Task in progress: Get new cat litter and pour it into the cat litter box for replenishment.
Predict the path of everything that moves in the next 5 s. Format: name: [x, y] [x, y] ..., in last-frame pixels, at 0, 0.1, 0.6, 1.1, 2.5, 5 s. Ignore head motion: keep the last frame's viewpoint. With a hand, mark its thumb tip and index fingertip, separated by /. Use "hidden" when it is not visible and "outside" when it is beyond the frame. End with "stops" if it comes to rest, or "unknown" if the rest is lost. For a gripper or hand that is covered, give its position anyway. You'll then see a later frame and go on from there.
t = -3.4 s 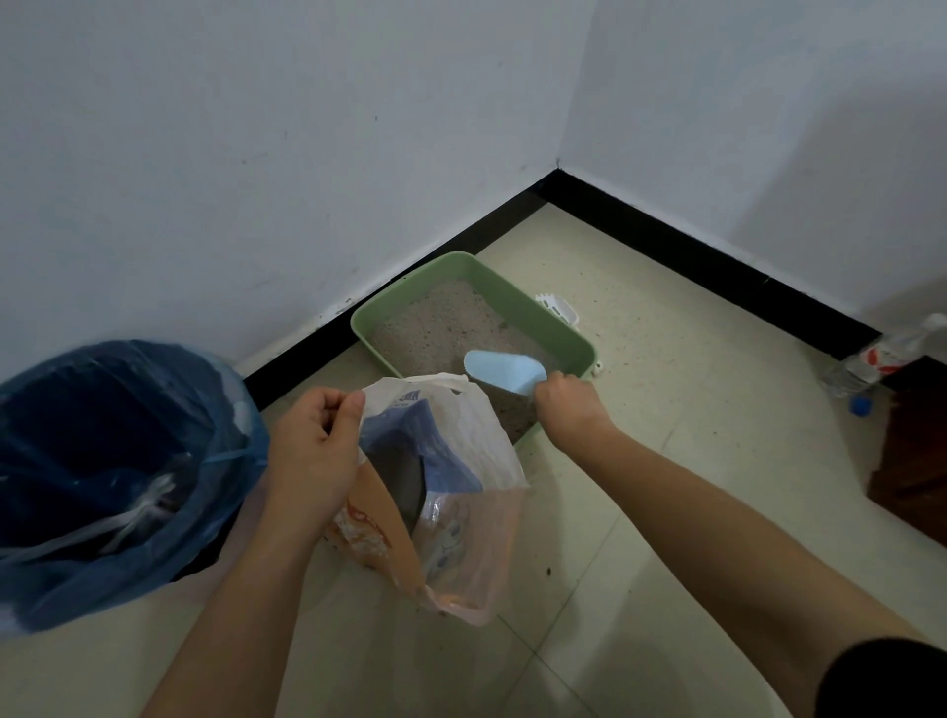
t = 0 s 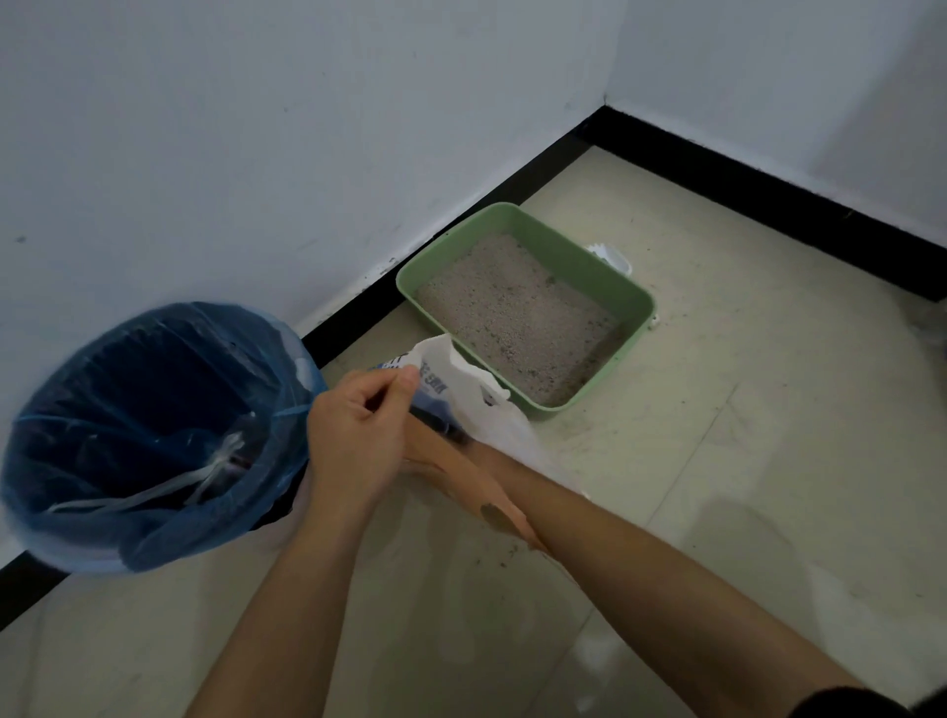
orange and white cat litter bag: [451, 441] [451, 431] [418, 447] [449, 429] [468, 417] [456, 433]
light blue plastic scoop: hidden hidden [428, 393] [514, 370] [575, 285] hidden
left hand: [413, 360]/[423, 377] [388, 355]/[400, 373] [345, 336]/[357, 344] [381, 337]/[395, 345] [385, 354]/[401, 363] [411, 341]/[425, 335]
right hand: [416, 442]/[420, 455] [424, 439]/[421, 460] [484, 417]/[500, 454] [586, 406]/[602, 453] [602, 306]/[592, 337] [422, 422]/[408, 446]

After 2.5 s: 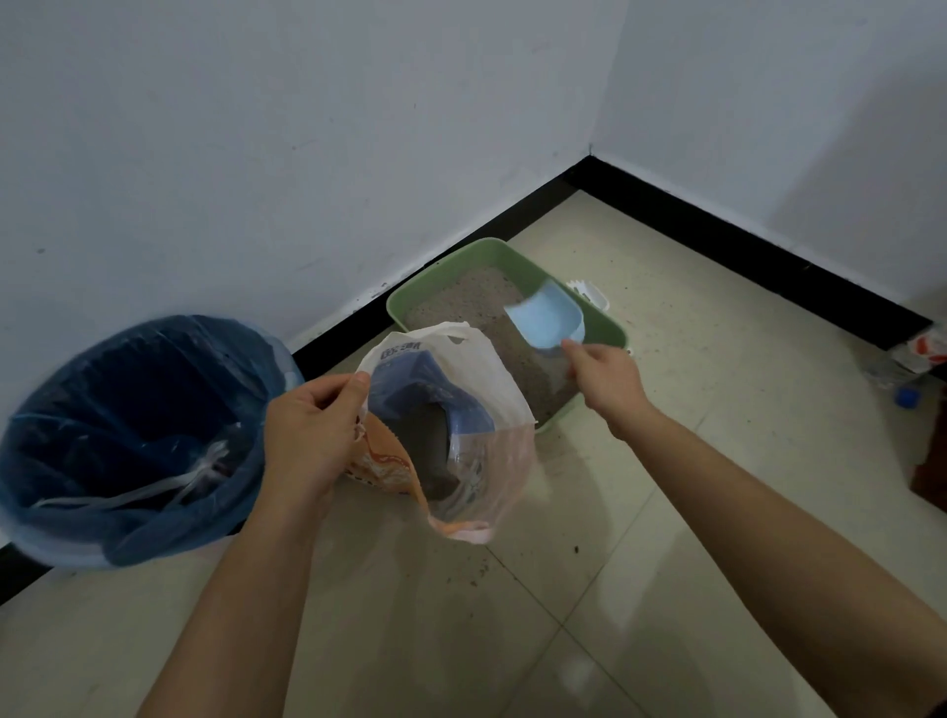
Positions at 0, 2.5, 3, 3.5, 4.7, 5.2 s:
orange and white cat litter bag: [441, 432] [428, 445] [410, 437] [415, 441] [407, 435] [405, 429]
light blue plastic scoop: [547, 318] hidden [396, 394] [443, 401] [537, 380] [529, 331]
left hand: [368, 372]/[382, 380] [392, 361]/[405, 356] [334, 343]/[343, 336] [352, 340]/[358, 330] [341, 361]/[343, 347] [334, 350]/[335, 341]
right hand: [571, 339]/[562, 366] [400, 438]/[386, 460] [439, 410]/[451, 461] [504, 423]/[515, 473] [567, 420]/[559, 409] [561, 376]/[554, 367]

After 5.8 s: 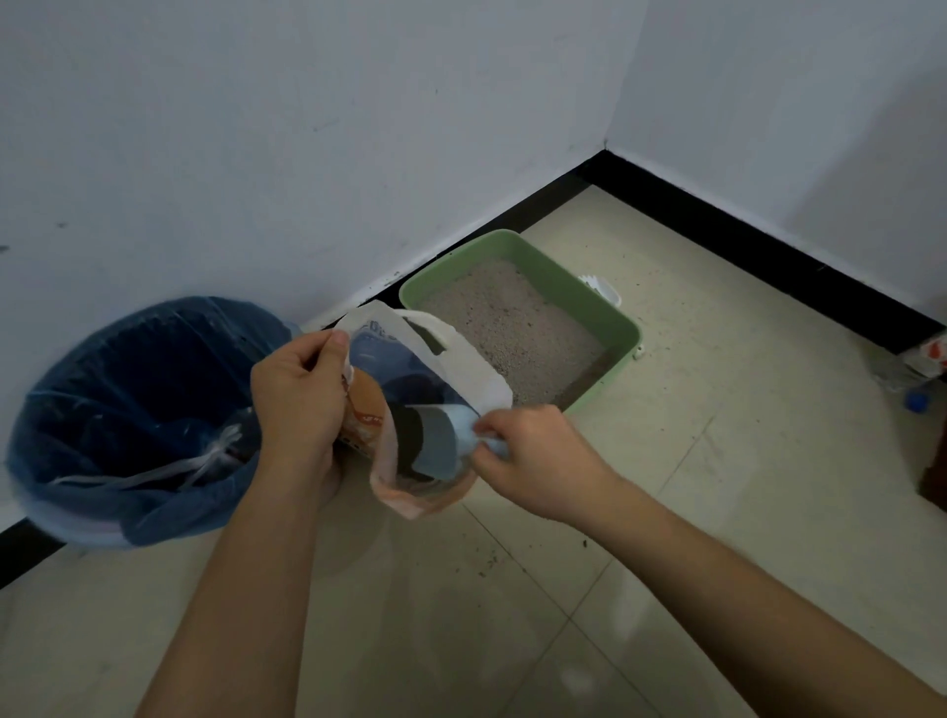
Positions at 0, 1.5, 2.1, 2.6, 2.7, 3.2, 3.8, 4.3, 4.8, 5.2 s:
orange and white cat litter bag: [414, 407] outside hidden hidden hidden hidden hidden hidden hidden hidden

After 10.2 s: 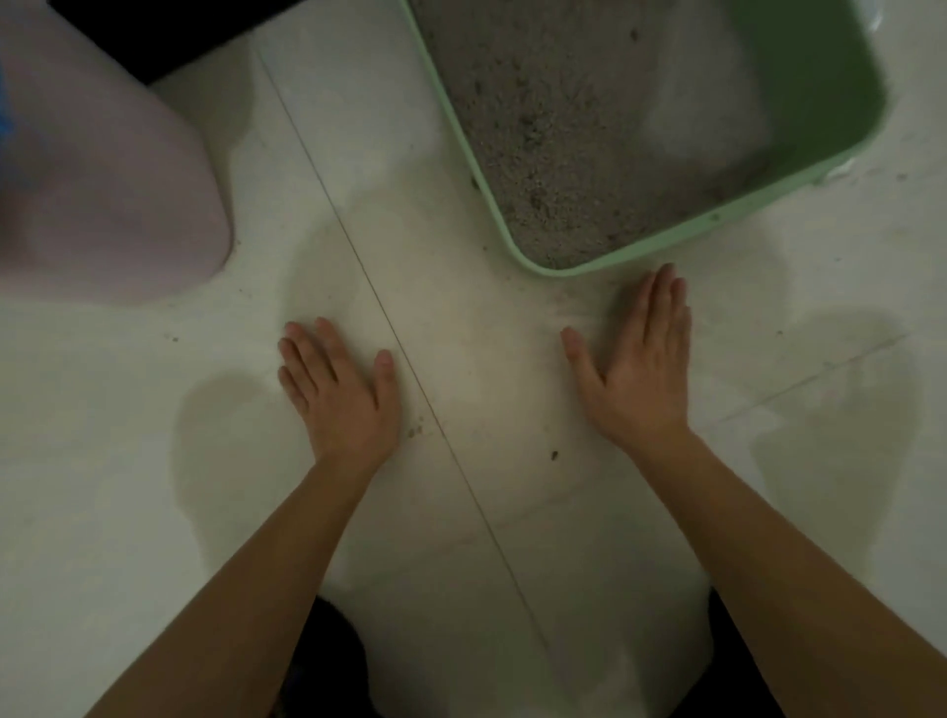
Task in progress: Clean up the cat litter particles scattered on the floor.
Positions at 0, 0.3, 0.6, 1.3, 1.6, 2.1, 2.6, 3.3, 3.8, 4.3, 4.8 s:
loose cat litter granules: [419, 429] [419, 429] [419, 429] [419, 429] [419, 429] [419, 429] [419, 429] [401, 431] [476, 422] [462, 397] [460, 406]
left hand: [382, 354]/[317, 327] [365, 245]/[313, 205] [282, 292]/[252, 253] [319, 315]/[289, 277] [335, 240]/[314, 195] [337, 100]/[326, 52] [375, 337]/[381, 294] [247, 333]/[220, 297] [433, 381]/[426, 329] [455, 419]/[414, 357] [314, 387]/[282, 341]
right hand: [571, 332]/[654, 280] [452, 358]/[510, 298] [380, 290]/[412, 217] [411, 331]/[438, 278] [433, 314]/[473, 257] [432, 299]/[450, 232] [425, 393]/[420, 338] [370, 392]/[351, 330] [482, 390]/[494, 325] [520, 466]/[578, 381] [450, 458]/[477, 355]

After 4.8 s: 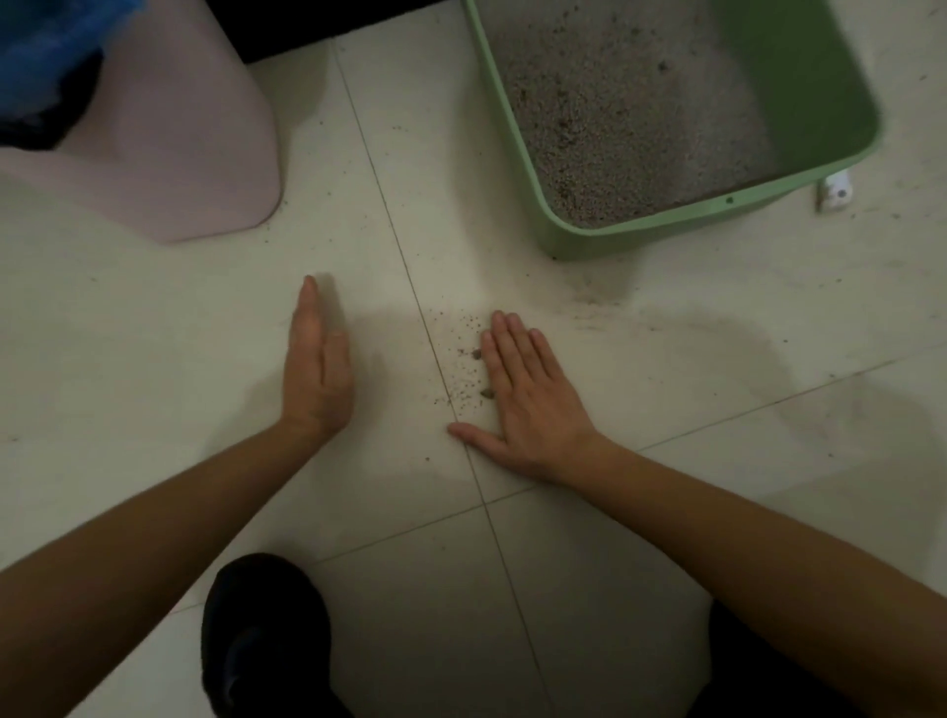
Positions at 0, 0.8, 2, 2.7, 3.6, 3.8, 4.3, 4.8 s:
loose cat litter granules: [471, 373] [466, 395] [492, 379] [463, 387] [463, 387] [463, 387] [463, 387] [446, 400]
left hand: [332, 329]/[309, 287] [432, 388]/[421, 323] [474, 397]/[463, 378] outside [387, 360]/[375, 307] [431, 421]/[407, 341] [421, 418]/[394, 343] [399, 434]/[378, 354]
right hand: [455, 419]/[493, 327] [506, 433]/[515, 321] [516, 317]/[518, 306] outside [505, 352]/[525, 291] [507, 416]/[551, 320] [482, 416]/[524, 317] [444, 481]/[459, 370]

